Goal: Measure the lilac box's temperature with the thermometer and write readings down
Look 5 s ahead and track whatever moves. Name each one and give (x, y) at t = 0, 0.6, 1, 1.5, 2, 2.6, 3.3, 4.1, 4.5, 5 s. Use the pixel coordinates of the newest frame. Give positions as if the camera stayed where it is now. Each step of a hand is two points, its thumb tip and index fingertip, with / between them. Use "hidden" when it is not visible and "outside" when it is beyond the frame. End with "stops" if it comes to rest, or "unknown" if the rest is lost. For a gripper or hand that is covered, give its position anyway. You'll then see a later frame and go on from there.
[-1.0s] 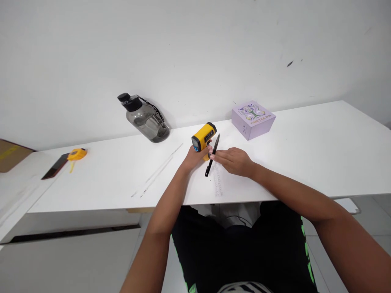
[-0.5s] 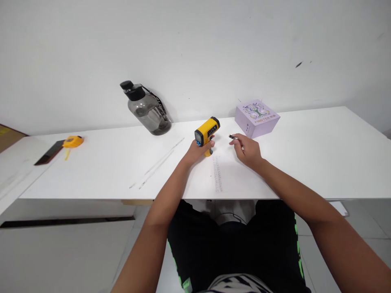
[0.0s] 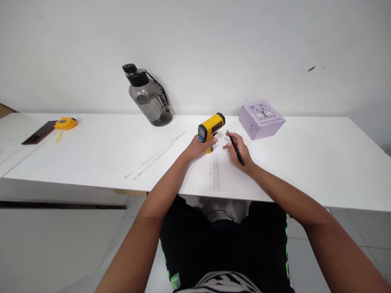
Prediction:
black pen: (236, 149) (236, 149) (234, 149) (236, 149) (237, 151) (238, 150) (238, 152) (232, 150) (220, 147) (220, 147)
lilac box: (261, 119) (261, 119) (261, 119) (261, 119) (261, 119) (261, 119) (261, 119) (261, 119) (260, 117) (261, 108)
right hand: (226, 144)/(228, 137) (223, 153)/(222, 155) (224, 154)/(223, 156) (223, 155)/(222, 157) (224, 155)/(224, 156) (224, 155)/(224, 156) (225, 155)/(226, 157) (235, 146)/(227, 139) (249, 132)/(273, 114) (267, 117)/(270, 116)

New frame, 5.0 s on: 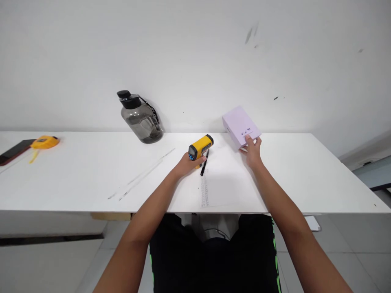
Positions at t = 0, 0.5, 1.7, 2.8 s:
lilac box: (241, 128) (222, 136) stops
right hand: (246, 136)/(250, 134) (238, 141)/(225, 141) (242, 140)/(229, 142) (242, 140)/(230, 141)

